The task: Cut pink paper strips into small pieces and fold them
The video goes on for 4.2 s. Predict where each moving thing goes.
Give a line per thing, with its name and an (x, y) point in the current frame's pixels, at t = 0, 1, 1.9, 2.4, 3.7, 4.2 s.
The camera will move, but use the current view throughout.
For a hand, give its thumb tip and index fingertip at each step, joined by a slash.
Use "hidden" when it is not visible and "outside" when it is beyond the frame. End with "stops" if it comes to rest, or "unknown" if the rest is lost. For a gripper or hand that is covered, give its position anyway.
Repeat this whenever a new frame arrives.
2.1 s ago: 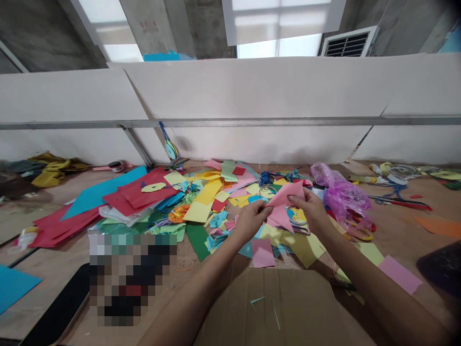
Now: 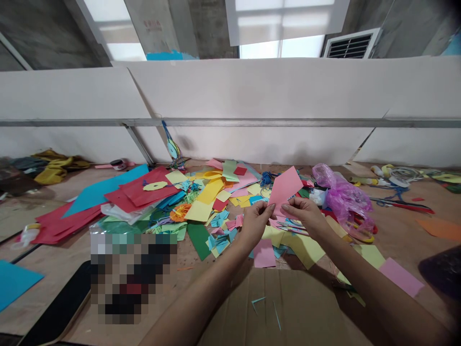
pink paper strip: (285, 190) (286, 191) (282, 188) (295, 191) (301, 210) (286, 195)
left hand: (275, 203)/(272, 214) (280, 210)/(272, 218) (277, 206)/(269, 215) (280, 207)/(274, 216) (281, 214)/(275, 217) (276, 206)/(269, 208)
right hand: (281, 206)/(287, 211) (282, 205)/(289, 211) (287, 202)/(286, 202) (287, 202)/(288, 204) (290, 206)/(283, 202) (284, 206)/(283, 204)

